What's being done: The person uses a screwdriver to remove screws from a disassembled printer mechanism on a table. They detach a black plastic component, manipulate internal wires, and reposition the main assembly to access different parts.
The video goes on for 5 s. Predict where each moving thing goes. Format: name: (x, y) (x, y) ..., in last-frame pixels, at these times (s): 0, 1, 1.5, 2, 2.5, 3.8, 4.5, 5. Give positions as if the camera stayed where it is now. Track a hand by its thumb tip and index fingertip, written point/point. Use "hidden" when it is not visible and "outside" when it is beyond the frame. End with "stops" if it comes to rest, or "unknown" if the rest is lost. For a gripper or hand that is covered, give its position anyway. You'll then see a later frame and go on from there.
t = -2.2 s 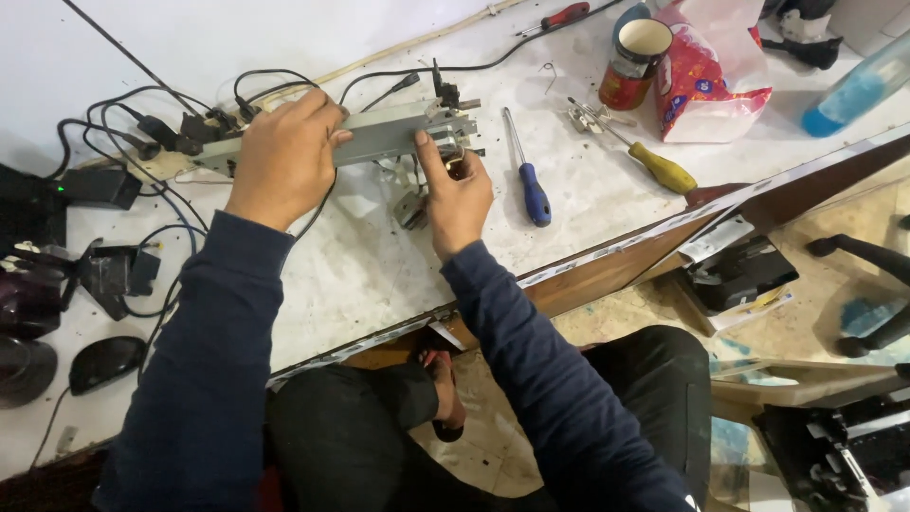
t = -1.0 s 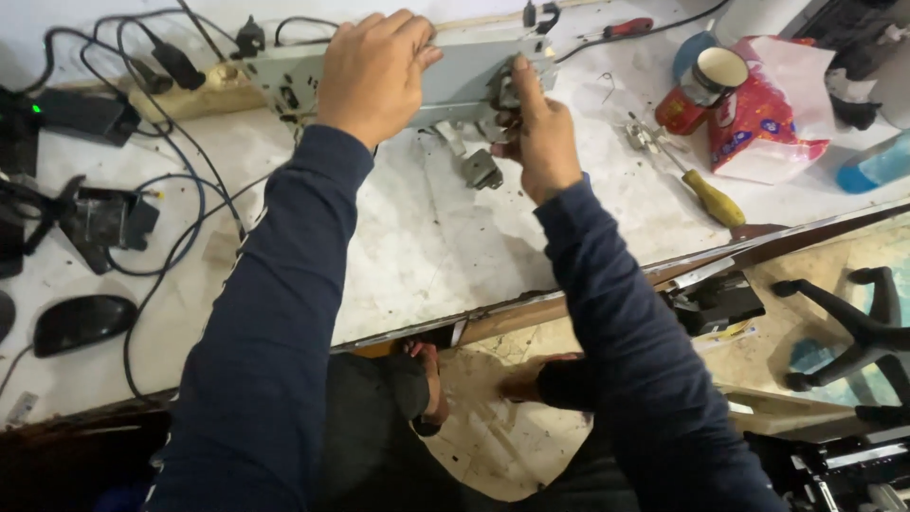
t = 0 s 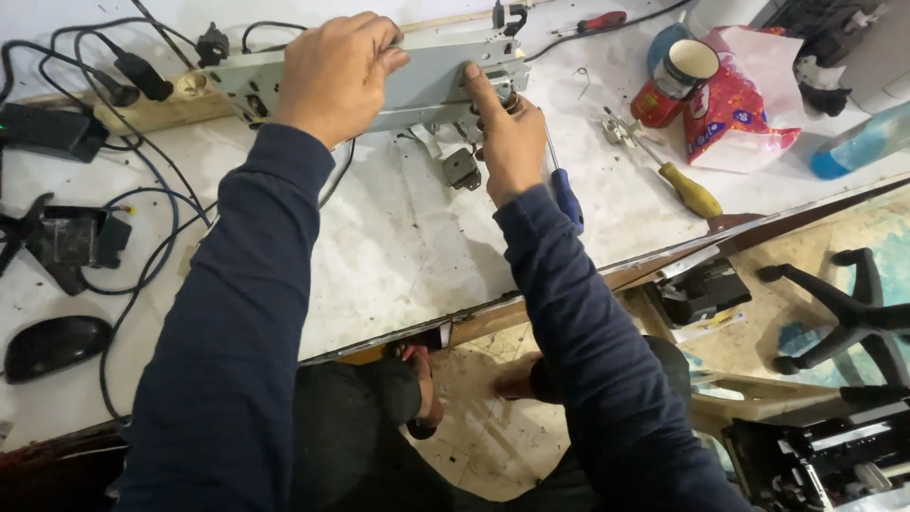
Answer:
printer mechanism with roller: (373, 84) (369, 89) (368, 83) (374, 84) (384, 144) (386, 201) (390, 192) (392, 186)
left hand: (399, 51)/(384, 60) (400, 55)/(384, 62) (402, 49)/(389, 53) (400, 46)/(379, 62) (410, 169)/(409, 162) (477, 208)/(478, 206) (477, 193)/(481, 196) (478, 200)/(483, 198)
right hand: (470, 66)/(482, 107) (468, 73)/(477, 100) (472, 67)/(473, 96) (477, 63)/(479, 101) (496, 162)/(511, 158) (514, 222)/(526, 203) (516, 224)/(523, 214) (515, 224)/(524, 213)

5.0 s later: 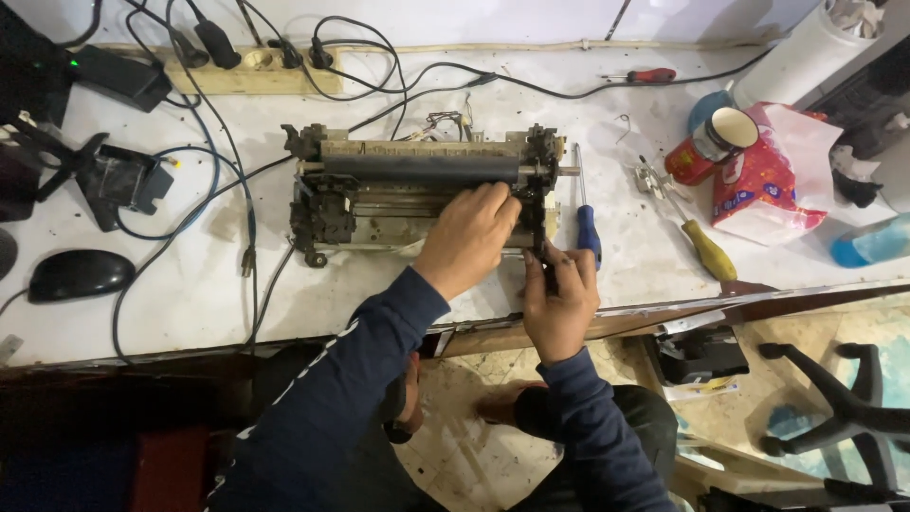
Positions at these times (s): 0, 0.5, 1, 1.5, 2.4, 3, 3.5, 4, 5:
printer mechanism with roller: (424, 193) (424, 195) (425, 204) (434, 201) (411, 203) (416, 201) (416, 202) (417, 208) (430, 219)
left hand: (502, 223)/(507, 221) (495, 228)/(501, 224) (415, 203)/(401, 202) (328, 209)/(331, 224) (266, 213)/(270, 213) (277, 208)/(280, 213) (279, 210)/(274, 242) (281, 217)/(282, 244) (295, 218)/(271, 252)
right hand: (533, 253)/(544, 244) (533, 253)/(544, 245) (530, 251)/(541, 246) (534, 251)/(546, 244) (530, 252)/(543, 254) (531, 256)/(544, 257) (531, 259)/(544, 259) (532, 262)/(545, 265) (537, 279)/(553, 273)

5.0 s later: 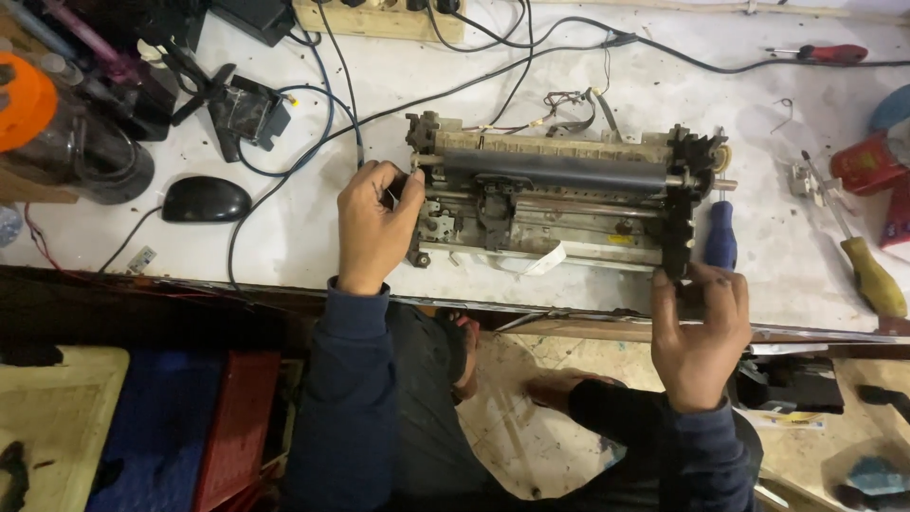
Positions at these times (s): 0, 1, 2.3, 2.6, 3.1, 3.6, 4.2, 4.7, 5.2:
printer mechanism with roller: (557, 195) (559, 196) (574, 103) (570, 102) (567, 105) (586, 185) (554, 177) (557, 189) (623, 134)
blue-handled screwdriver: (721, 208) (721, 208) hidden hidden hidden hidden hidden hidden (800, 264)
left hand: (416, 176)/(389, 208) (413, 171)/(407, 206) (425, 140)/(407, 75) (442, 121)/(409, 59) (448, 125)/(403, 48) (444, 259)/(462, 216) (468, 295)/(453, 247) (460, 291)/(454, 248) (514, 157)/(501, 163)
right hand: (664, 278)/(684, 275) (565, 289)/(566, 277) (616, 77)/(611, 58) (617, 72)/(604, 51) (615, 83)/(610, 59) (627, 227)/(611, 221) (671, 254)/(674, 233) (707, 255)/(740, 233) (818, 354)/(867, 315)

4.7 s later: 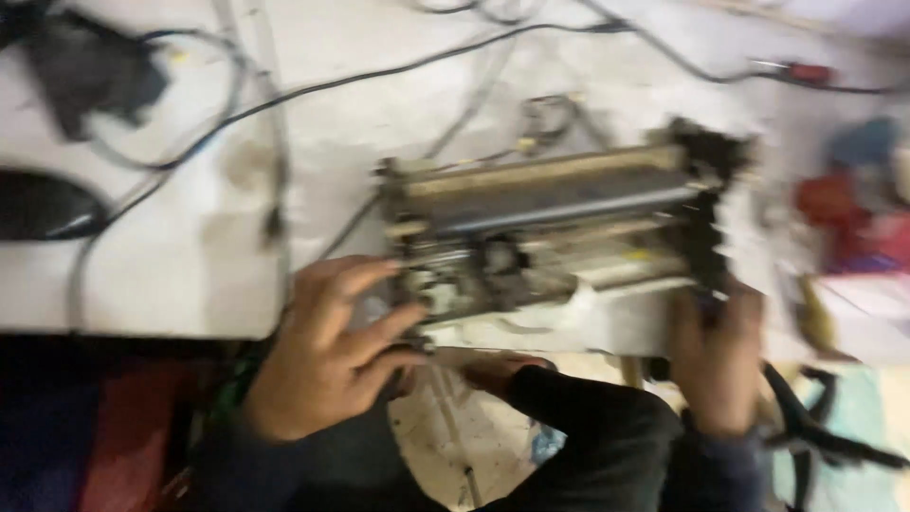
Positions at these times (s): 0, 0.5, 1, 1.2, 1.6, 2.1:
printer mechanism with roller: (552, 235) (657, 192) (726, 191) (748, 180) (794, 156) (644, 176)
blue-handled screwdriver: hidden (828, 331) (792, 428) (760, 342) (759, 237) (863, 201)
left hand: (426, 358)/(421, 309) (520, 222)/(500, 226) (695, 118)/(633, 165) unknown
right hand: (690, 294)/(723, 271) (784, 399)/(839, 369) (794, 439)/(743, 388) (755, 354)/(720, 318) (753, 246)/(761, 233) (894, 197)/(856, 199)

